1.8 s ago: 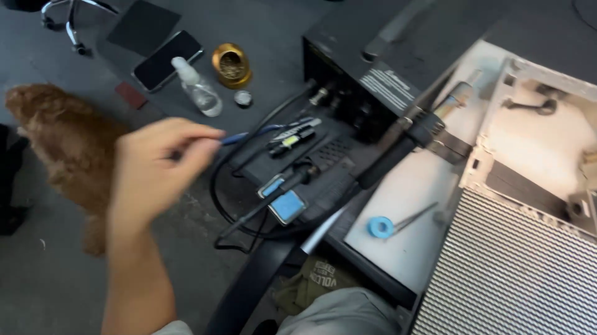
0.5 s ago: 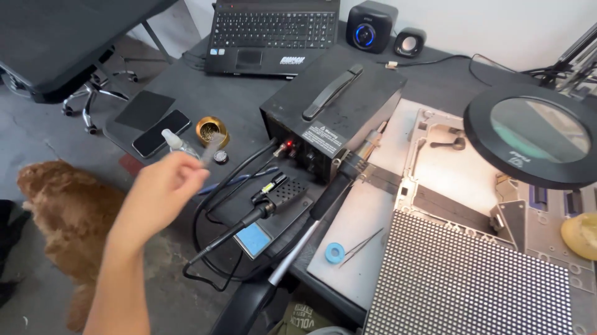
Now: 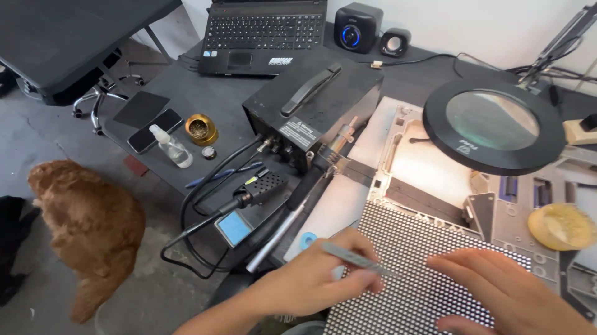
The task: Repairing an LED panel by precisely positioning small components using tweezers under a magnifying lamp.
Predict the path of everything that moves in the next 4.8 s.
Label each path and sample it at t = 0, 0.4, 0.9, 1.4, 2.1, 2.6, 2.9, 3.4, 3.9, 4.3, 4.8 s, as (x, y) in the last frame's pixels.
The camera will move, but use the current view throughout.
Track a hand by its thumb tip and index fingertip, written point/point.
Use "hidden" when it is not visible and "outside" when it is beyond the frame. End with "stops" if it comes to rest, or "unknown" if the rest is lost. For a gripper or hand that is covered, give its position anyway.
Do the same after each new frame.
silver tweezers: (356, 259) (425, 223) (403, 187) (405, 194) (319, 213) (355, 183) (374, 203) (410, 216) (417, 236) (423, 251) (413, 266)
small blue wire spool: (309, 242) (309, 242) hidden hidden (315, 247) (325, 229) (331, 219) (340, 204) stops
left hand: (372, 275)/(371, 269) (447, 234)/(446, 218) (419, 187)/(426, 182) (432, 191)/(434, 182) (311, 254)/(324, 238) (340, 210)/(360, 201) (407, 201)/(412, 192) (432, 215)/(438, 213) (442, 251)/(465, 249) (334, 206)/(339, 202) (272, 265)/(269, 257)
right hand: (441, 328)/(429, 263) (452, 235)/(447, 233) (438, 264)/(442, 255) (433, 280)/(436, 258) (439, 283)/(436, 260) (445, 281)/(444, 262) (442, 280)/(441, 260) (442, 264)/(442, 233) (460, 264)/(450, 248) (458, 256)/(447, 246) (458, 266)/(444, 252)

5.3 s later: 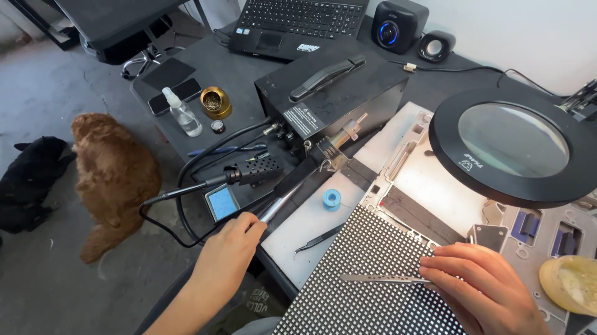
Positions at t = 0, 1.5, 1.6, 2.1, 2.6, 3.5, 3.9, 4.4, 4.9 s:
silver tweezers: (385, 278) (391, 277) (396, 273) (426, 296) (390, 178) (392, 186) (401, 191) (406, 202) (415, 220)
silver pen-shaped screwdriver: (278, 204) (305, 194) stops
left hand: (244, 245)/(260, 231) (288, 215)/(288, 209) (302, 220)/(302, 211) (419, 311)/(440, 303) (408, 183)/(415, 192) (411, 200)/(414, 194) (419, 202)/(420, 197) (425, 212)/(428, 208) (434, 221)/(426, 221)
right hand: (436, 292)/(424, 273) (444, 291)/(429, 271) (445, 285)/(431, 269) (450, 285)/(436, 272) (421, 291)/(428, 271) (416, 282)/(423, 258) (413, 298)/(414, 260) (413, 292)/(417, 260) (424, 292)/(423, 260)

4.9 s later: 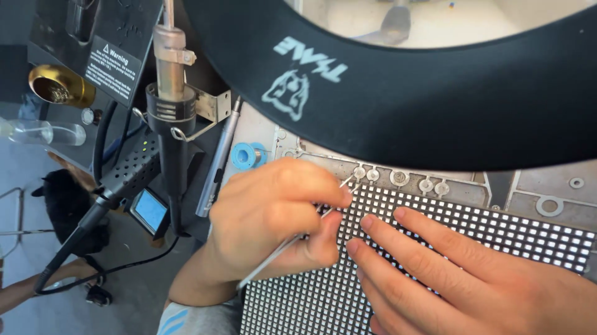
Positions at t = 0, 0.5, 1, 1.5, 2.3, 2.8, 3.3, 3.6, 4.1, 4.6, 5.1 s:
silver tweezers: (294, 237) (310, 255) hidden hidden hidden (285, 299) (285, 298) (288, 297) (287, 297) (288, 298) (305, 267)
left hand: (339, 215)/(321, 222) (364, 250)/(342, 240) (368, 240)/(346, 245) (366, 237)/(343, 247) (370, 245)/(348, 240) stops
right hand: (368, 325)/(363, 255) (394, 285)/(371, 252) (403, 275)/(371, 252) (403, 269)/(370, 251) (404, 276)/(373, 253) (407, 276)/(375, 254) stops

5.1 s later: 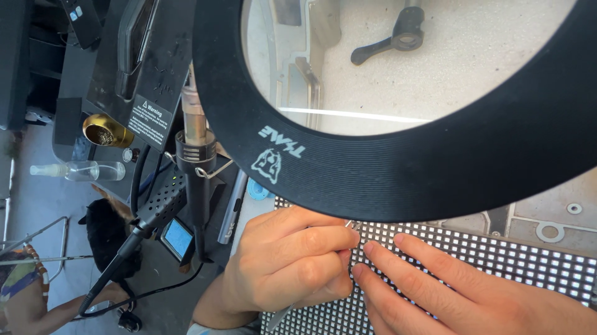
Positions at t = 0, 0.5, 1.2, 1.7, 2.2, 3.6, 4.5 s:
silver tweezers: (297, 290) (267, 267) (246, 213) (243, 218) (239, 220) stops
left hand: (352, 268)/(335, 264) (314, 246)/(297, 252) (262, 224)/(253, 207) (260, 217)/(240, 218) (255, 215)/(228, 220) stops
right hand: (398, 305)/(363, 287) (365, 317)/(359, 282) (333, 328)/(330, 286) (334, 318)/(329, 280) (341, 316)/(332, 277) (336, 314)/(331, 274) (331, 313)/(328, 276)

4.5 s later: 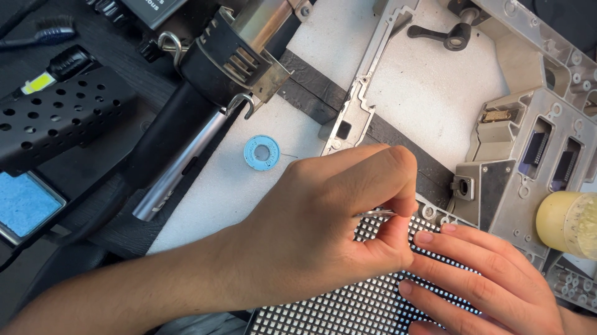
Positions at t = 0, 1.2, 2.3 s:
silver tweezers: (377, 213) (379, 221) (381, 228)
left hand: (386, 205)/(388, 215) (390, 207)/(397, 221) (386, 215)/(395, 227)

